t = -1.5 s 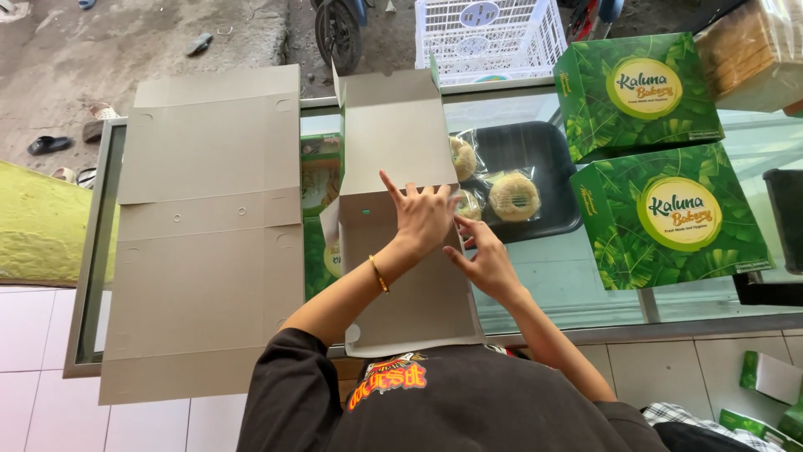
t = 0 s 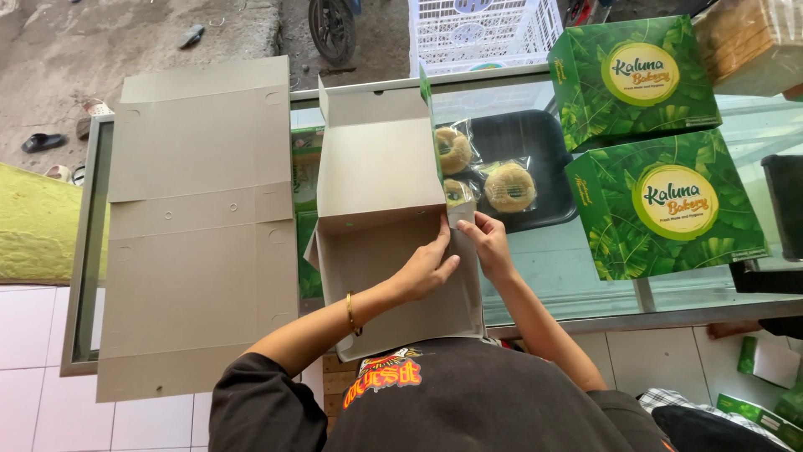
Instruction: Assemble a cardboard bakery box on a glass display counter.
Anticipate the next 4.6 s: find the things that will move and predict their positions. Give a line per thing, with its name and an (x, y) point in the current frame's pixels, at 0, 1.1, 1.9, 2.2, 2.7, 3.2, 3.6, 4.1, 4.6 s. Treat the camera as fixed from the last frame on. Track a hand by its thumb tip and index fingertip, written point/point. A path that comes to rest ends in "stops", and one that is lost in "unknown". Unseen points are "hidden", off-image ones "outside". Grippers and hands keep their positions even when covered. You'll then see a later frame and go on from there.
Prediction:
open green cardboard bakery box: (389, 223) (393, 223) (393, 223) (392, 225) (393, 224) (403, 222) (442, 204) (461, 211) (468, 209)
left hand: (457, 258)/(441, 215) (457, 263)/(446, 210) (463, 270)/(450, 215) (464, 271)/(449, 214) (472, 279)/(457, 228) (459, 289)/(463, 252) (375, 224)/(308, 195) (419, 249)/(397, 207) (424, 270)/(401, 213)
right hand: (463, 222)/(456, 216) (471, 219)/(471, 227) (471, 214)/(465, 224) (466, 215)/(461, 224) (461, 219)/(463, 231) (472, 228)/(465, 216) (503, 211)/(495, 204) (476, 210)/(497, 224) (428, 179)/(433, 176)

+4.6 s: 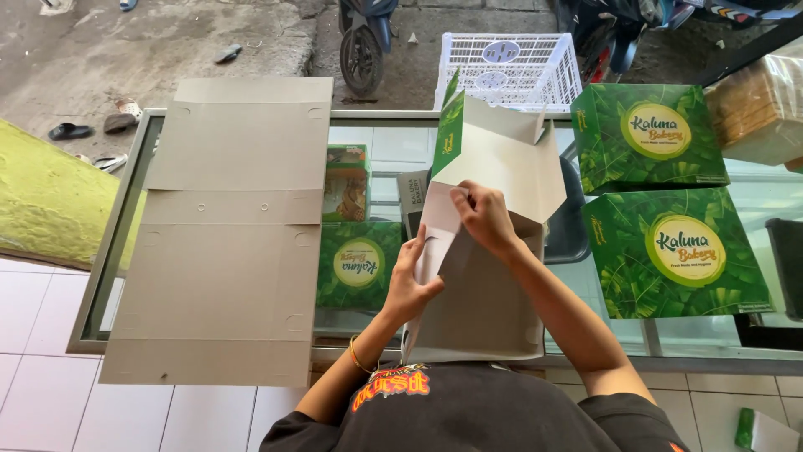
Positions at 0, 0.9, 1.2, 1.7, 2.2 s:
left hand: (439, 280)/(423, 222) (407, 228)/(403, 233) (405, 231)/(409, 236) (417, 239)/(416, 247) (413, 236)/(416, 243)
right hand: (452, 193)/(456, 192) (419, 249)/(426, 243) (422, 244)/(430, 247) (425, 246)/(430, 242) (420, 256)/(425, 253)

